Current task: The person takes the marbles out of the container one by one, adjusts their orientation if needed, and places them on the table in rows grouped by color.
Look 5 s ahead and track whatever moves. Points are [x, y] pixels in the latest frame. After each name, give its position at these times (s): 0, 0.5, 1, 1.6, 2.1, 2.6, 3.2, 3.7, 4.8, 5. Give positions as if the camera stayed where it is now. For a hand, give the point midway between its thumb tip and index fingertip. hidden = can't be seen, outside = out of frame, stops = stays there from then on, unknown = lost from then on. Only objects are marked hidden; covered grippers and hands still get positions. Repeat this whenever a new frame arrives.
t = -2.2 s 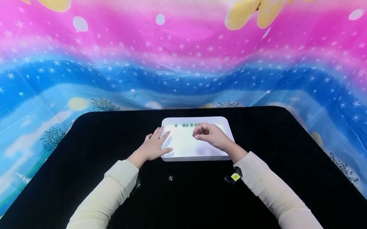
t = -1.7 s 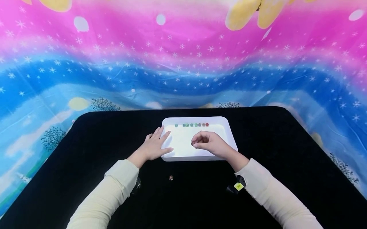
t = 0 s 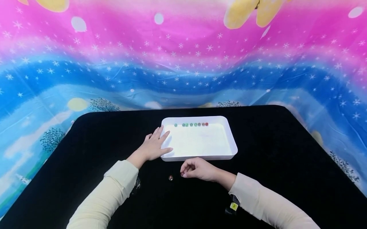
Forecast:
right hand: [184, 175] [185, 178] [186, 179] [186, 179] [188, 174] [194, 157] [204, 136] [205, 125] [211, 118] [212, 119]

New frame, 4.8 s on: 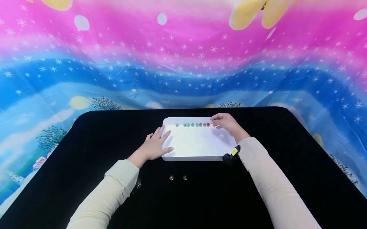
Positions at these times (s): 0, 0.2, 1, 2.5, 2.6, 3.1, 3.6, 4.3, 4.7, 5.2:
right hand: [214, 121] [214, 121] [213, 122] [210, 127] [210, 127] [211, 129] [210, 127] [206, 123] [205, 124] [204, 126]

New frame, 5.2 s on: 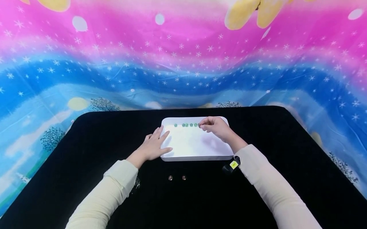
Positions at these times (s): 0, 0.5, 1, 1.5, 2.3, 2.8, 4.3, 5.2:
red glass marble: [200, 126] [201, 133] [204, 142] [203, 152] [199, 165] [197, 171] [197, 177] [197, 178]
right hand: [202, 126] [202, 133] [206, 141] [204, 151] [201, 166] [199, 172] [198, 179] [199, 172]

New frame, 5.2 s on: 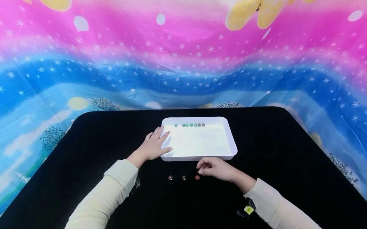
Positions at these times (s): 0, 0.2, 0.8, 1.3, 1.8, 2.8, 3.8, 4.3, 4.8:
right hand: [199, 172] [199, 169] [202, 155] [203, 143] [203, 136] [204, 126] [206, 122] stops

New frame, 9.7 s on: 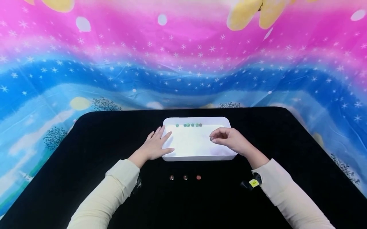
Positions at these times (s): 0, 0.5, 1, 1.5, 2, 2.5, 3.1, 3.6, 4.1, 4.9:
brownish glass marble: [212, 139] [213, 147] [213, 157] [212, 166] [214, 171] [214, 173] stops
right hand: [212, 139] [214, 147] [214, 157] [214, 167] [216, 172] [216, 175] [216, 177] [216, 178] [217, 174] [216, 159]

